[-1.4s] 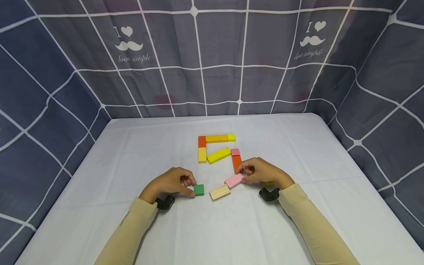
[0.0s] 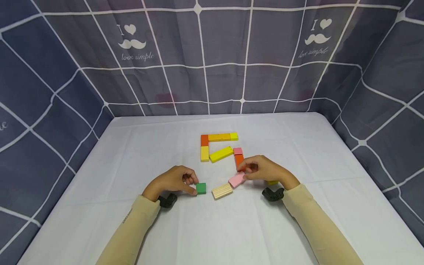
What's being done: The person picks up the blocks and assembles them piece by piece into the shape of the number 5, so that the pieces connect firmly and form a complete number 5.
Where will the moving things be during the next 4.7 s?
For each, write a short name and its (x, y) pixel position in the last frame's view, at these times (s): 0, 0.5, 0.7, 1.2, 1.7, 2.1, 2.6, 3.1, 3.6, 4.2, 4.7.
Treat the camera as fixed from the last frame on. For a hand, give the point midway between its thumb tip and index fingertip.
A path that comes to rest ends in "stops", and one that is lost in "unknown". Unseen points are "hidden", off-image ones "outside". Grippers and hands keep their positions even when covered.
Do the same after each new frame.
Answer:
right hand: (240, 177) (232, 182) (229, 186) (227, 191) (225, 190) (224, 190) (225, 189) (242, 176) (259, 170) (273, 176) (276, 181)

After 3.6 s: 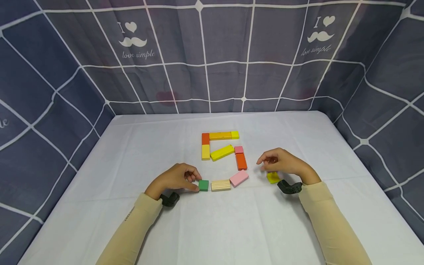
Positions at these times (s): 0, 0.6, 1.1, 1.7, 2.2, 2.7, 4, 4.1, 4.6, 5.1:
yellow square block: (273, 177) (273, 177) (273, 178) (272, 177) (265, 169) (251, 163) (219, 166) (218, 166) (211, 170) (210, 170)
right hand: (260, 169) (274, 175) (277, 180) (276, 179) (269, 171) (254, 166) (220, 168) (219, 168) (213, 171) (212, 171)

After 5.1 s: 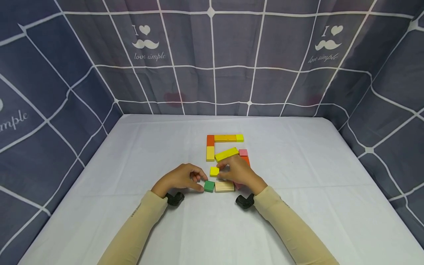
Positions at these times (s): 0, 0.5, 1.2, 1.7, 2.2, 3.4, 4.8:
yellow square block: (215, 172) (214, 172) (214, 172) (214, 172) (214, 172) (215, 172) (200, 179)
left hand: (202, 188) (202, 188) (202, 189) (202, 189) (203, 187) (211, 174) (196, 182)
right hand: (216, 173) (222, 169) (238, 171) (247, 175) (248, 179) stops

